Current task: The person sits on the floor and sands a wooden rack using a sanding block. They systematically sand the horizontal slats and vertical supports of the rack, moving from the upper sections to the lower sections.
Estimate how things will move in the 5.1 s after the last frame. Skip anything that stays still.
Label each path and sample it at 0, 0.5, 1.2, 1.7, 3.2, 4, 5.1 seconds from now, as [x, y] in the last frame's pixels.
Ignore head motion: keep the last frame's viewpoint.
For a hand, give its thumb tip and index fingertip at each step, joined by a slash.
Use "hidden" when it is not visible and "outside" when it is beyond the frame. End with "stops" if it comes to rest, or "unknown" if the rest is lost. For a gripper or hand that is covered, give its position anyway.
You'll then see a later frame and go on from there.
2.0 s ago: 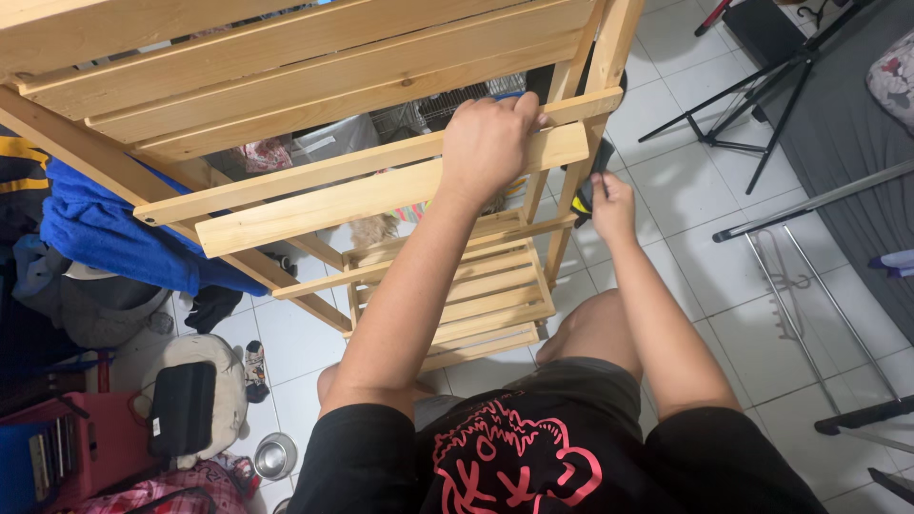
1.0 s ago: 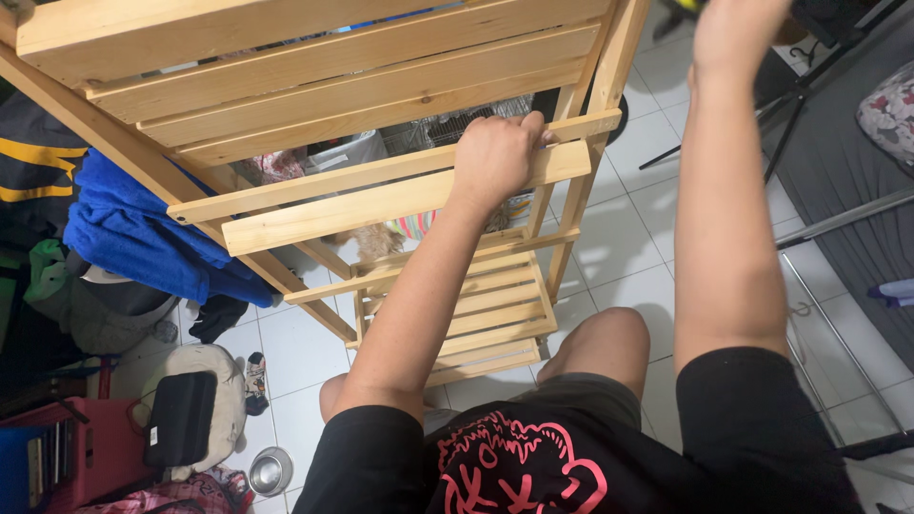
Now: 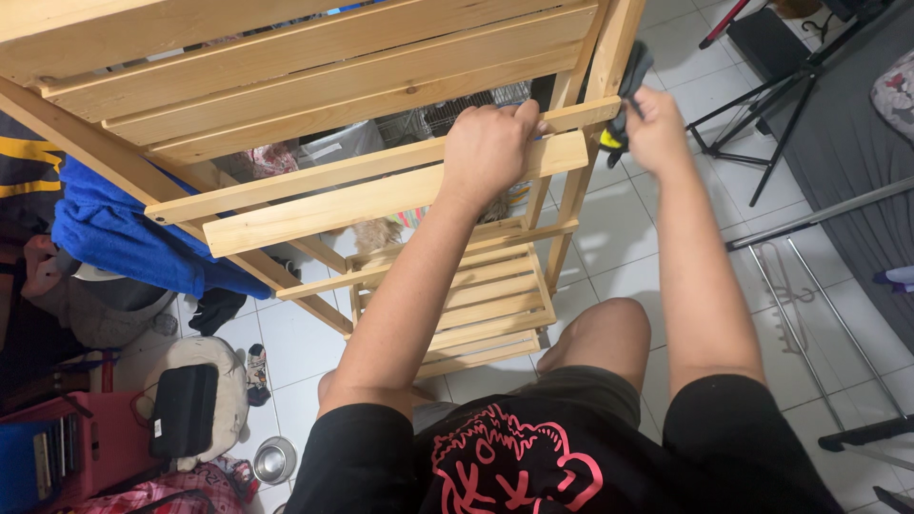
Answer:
gray and yellow cloth: [624, 103] [599, 171] [601, 182] [606, 147] hidden [623, 48] [630, 91]
right hand: [622, 103]/[606, 89] [595, 176]/[590, 163] [598, 185]/[609, 186] [595, 151]/[601, 142] unknown

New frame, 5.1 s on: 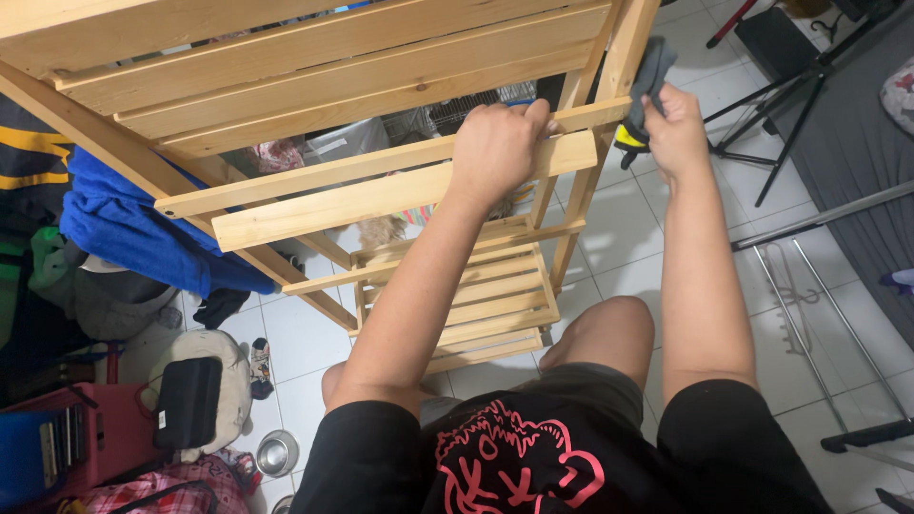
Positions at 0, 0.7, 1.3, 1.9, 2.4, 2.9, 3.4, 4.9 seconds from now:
gray and yellow cloth: [646, 90] [599, 189] [653, 138] [569, 88] [393, 138] [244, 172] [246, 200] [604, 184]
left hand: [547, 124]/[532, 128] [554, 121]/[534, 125] [451, 139]/[432, 128] [258, 188]/[259, 175] [225, 187]/[222, 156] [137, 245]/[119, 161] [235, 240]/[202, 201] [427, 216]/[393, 145]
right hand: [637, 100]/[625, 91] [589, 192]/[591, 183] [644, 154]/[657, 142] [586, 117]/[568, 93] [411, 153]/[393, 135] [263, 194]/[243, 170] [266, 239]/[239, 219] [611, 185]/[623, 171]

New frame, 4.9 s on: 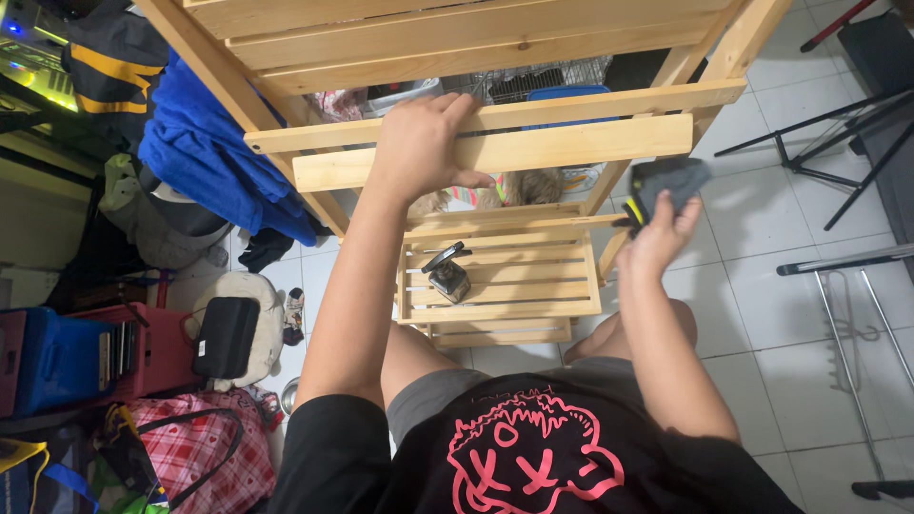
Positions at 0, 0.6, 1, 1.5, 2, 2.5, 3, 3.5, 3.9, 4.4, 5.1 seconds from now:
gray and yellow cloth: [663, 186] [514, 186] [646, 185] [581, 209] [453, 217] [391, 225] [448, 221] [452, 213] [340, 237] [374, 239] [482, 225]
black spray bottle: [448, 276] [448, 276] [448, 276] [448, 276] [448, 276] [448, 276] [430, 277] stops
left hand: [488, 185]/[469, 109] [485, 178]/[458, 116] [483, 177]/[462, 114] [480, 175]/[459, 114] [483, 172]/[462, 105] [415, 269]/[364, 243] [440, 278]/[432, 270] [419, 274]/[413, 260] [353, 246]/[323, 219] [343, 246]/[333, 225] [345, 244]/[337, 225]
right hand: [670, 187]/[685, 175] [530, 184]/[529, 176] [658, 182]/[653, 173] [583, 227]/[579, 205] [438, 240]/[431, 226] [406, 240]/[395, 223] [462, 233]/[447, 218] [459, 224]/[457, 209] [353, 246]/[354, 238] [391, 243]/[389, 239] [503, 234]/[494, 226]

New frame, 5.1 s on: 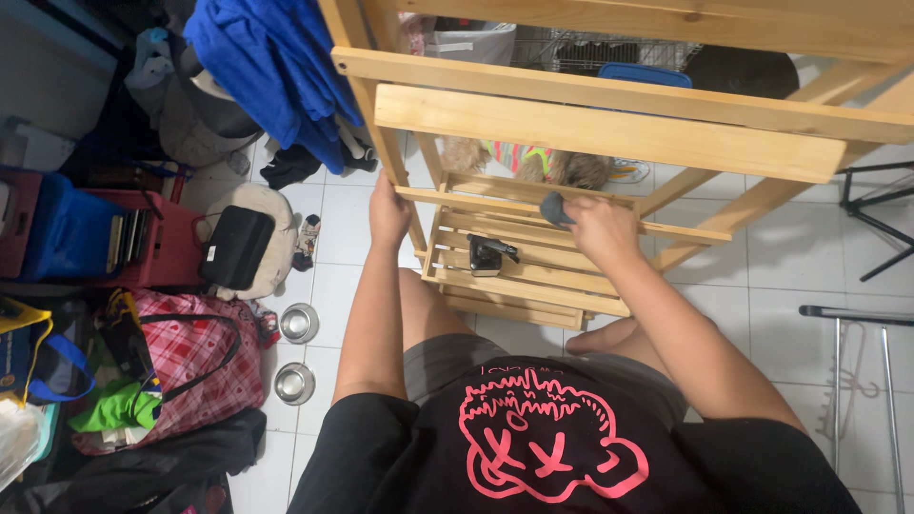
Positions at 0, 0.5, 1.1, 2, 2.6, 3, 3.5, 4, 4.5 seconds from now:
gray and yellow cloth: [554, 208] [666, 227] [641, 217] [409, 188] [458, 196] [591, 216] [809, 234] [738, 240] [741, 247]
left hand: [404, 193]/[401, 171] [401, 195]/[401, 174] [404, 197]/[403, 171] [412, 198]/[408, 180] [411, 196]/[409, 180] [405, 197]/[403, 176] [563, 237]/[578, 210] [613, 233]/[635, 225] [611, 231]/[633, 226]
right hand: [574, 223]/[566, 213] [689, 242]/[678, 227] [657, 232]/[649, 216] [427, 200]/[427, 195] [482, 206]/[471, 196] [615, 230]/[599, 211] [799, 240]/[818, 232] [732, 238]/[742, 246] [747, 237]/[743, 231]

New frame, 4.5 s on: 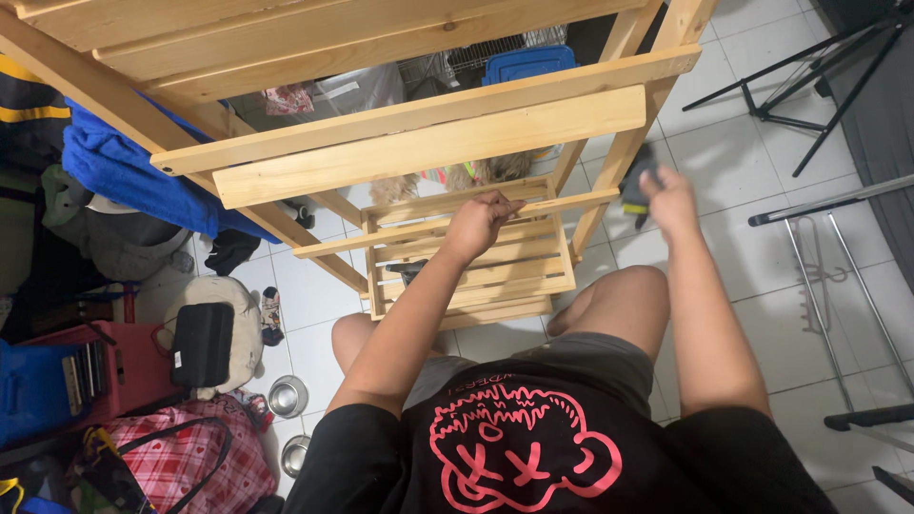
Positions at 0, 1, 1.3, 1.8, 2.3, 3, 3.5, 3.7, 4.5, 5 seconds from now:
gray and yellow cloth: [638, 186] [600, 235] [648, 168] [629, 186] [606, 220] [663, 136] [618, 168] [614, 154] [604, 151] [437, 201]
left hand: [507, 216]/[524, 204] [505, 214]/[522, 203] [509, 216]/[523, 205] [509, 218]/[524, 206] [509, 216]/[522, 206] [510, 215]/[521, 205] [509, 214]/[520, 203] [509, 213]/[519, 203] [505, 210]/[519, 199] [329, 239]/[310, 230]
right hand: [639, 175]/[635, 170] [603, 223]/[606, 215] [664, 162]/[671, 148] [635, 167]/[629, 157] [611, 213]/[608, 208] [668, 158]/[668, 138] [605, 195]/[607, 175] [601, 184]/[602, 169] [577, 174]/[580, 166] [438, 199]/[439, 185]

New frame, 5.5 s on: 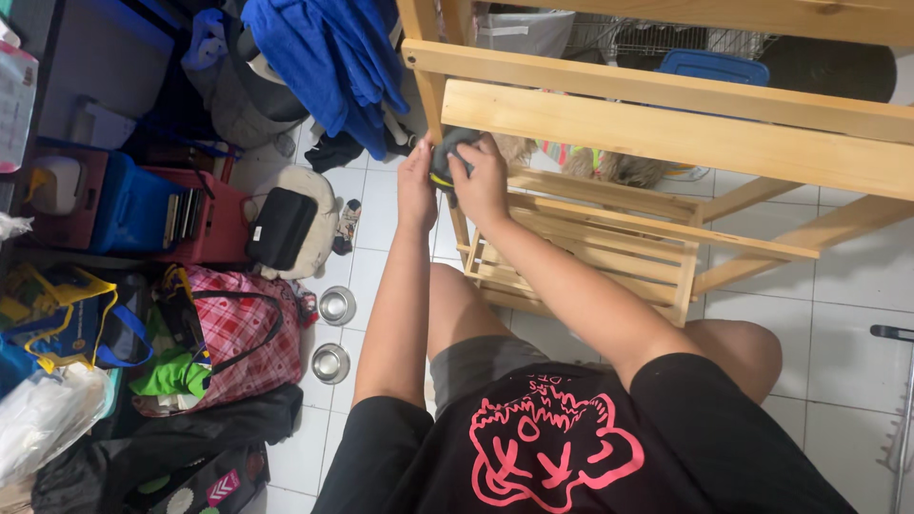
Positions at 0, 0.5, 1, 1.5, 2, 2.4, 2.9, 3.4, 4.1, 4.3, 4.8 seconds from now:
gray and yellow cloth: [450, 157] [503, 167] [638, 260] [660, 256] [652, 252] [656, 253] [661, 254] [669, 237] [671, 237] [671, 236] [720, 257]
black spray bottle: [532, 252] [532, 252] [540, 246] [572, 274] [602, 300] [608, 274] [579, 298] [593, 312] [576, 284] [574, 283] [605, 274]
left hand: [424, 145]/[438, 129] [438, 194]/[422, 164] [552, 256]/[534, 229] [582, 300]/[560, 258] [604, 336]/[598, 280] [617, 304]/[593, 255] [597, 310]/[591, 270] [610, 320]/[627, 285] [594, 294]/[600, 269] [594, 293]/[598, 272] [615, 286]/[630, 253]
right hand: [450, 159]/[453, 152] [510, 170]/[511, 159] [682, 272]/[642, 254] [669, 299]/[675, 236] [676, 265]/[667, 244] [680, 264]/[659, 243] [690, 262]/[670, 239] [695, 251]/[683, 230] [692, 249]/[683, 231] [695, 247]/[686, 229] [784, 261]/[737, 230]

